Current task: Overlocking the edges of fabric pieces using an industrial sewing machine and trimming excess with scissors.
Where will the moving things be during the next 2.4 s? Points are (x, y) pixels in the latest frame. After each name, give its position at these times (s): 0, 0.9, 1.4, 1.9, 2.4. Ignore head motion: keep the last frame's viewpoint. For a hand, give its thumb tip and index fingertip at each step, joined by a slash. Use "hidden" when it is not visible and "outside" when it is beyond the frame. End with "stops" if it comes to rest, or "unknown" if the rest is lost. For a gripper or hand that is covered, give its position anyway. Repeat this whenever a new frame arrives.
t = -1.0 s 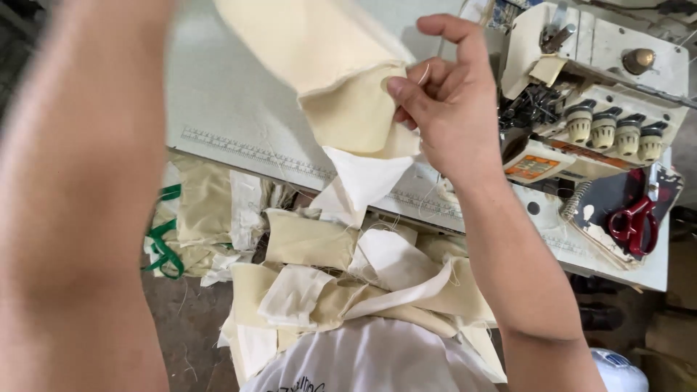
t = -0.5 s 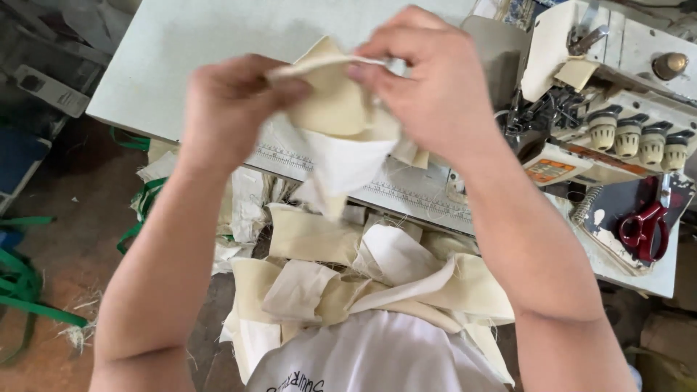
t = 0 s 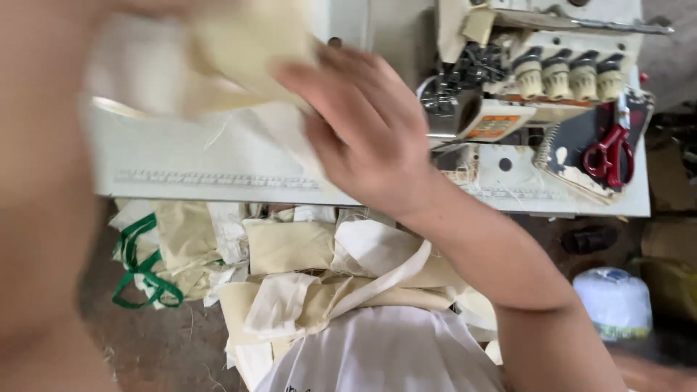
cream and white fabric piece: (223, 60) (399, 128) (401, 123) (400, 122) (388, 85)
left hand: (286, 27)/(281, 38) (448, 156)/(439, 131) (442, 150)/(443, 117) (448, 145)/(445, 154) (432, 109)/(437, 108)
right hand: (326, 89)/(291, 74) (451, 174)/(443, 166) (455, 158)/(455, 156) (453, 162)/(452, 164) (466, 144)/(470, 133)

